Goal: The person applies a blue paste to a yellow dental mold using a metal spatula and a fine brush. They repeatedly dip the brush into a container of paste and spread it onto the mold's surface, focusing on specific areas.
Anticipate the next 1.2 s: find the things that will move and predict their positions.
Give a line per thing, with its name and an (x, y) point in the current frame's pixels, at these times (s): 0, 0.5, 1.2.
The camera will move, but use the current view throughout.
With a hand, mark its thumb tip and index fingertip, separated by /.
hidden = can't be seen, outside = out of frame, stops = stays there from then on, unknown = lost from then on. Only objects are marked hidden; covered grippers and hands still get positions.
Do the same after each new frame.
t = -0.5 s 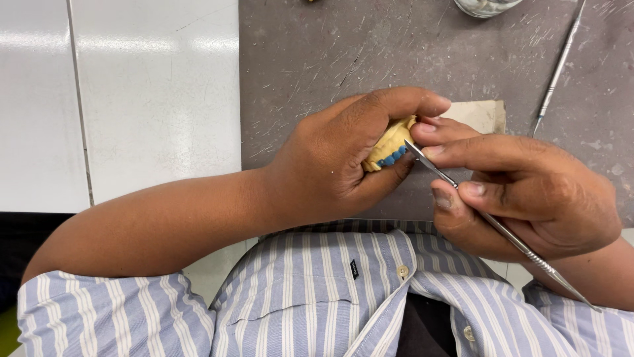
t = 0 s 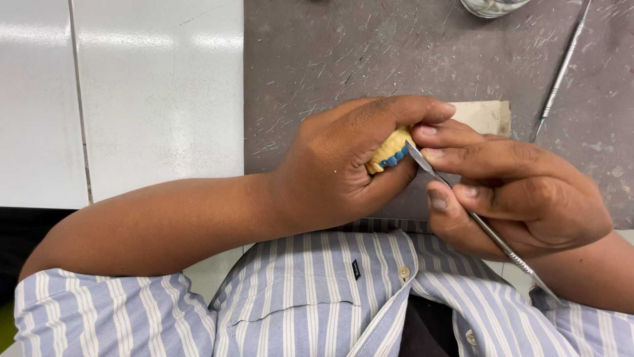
yellow dental mold with blue teeth: (390, 150) (389, 131) (387, 120)
metal spatula with pointed blade: (482, 224) (491, 195) (507, 164)
left hand: (426, 157)/(441, 112) (427, 138)/(434, 96) (420, 129)/(436, 91)
right hand: (427, 193)/(466, 189) (438, 156)/(469, 166) (454, 139)/(483, 148)

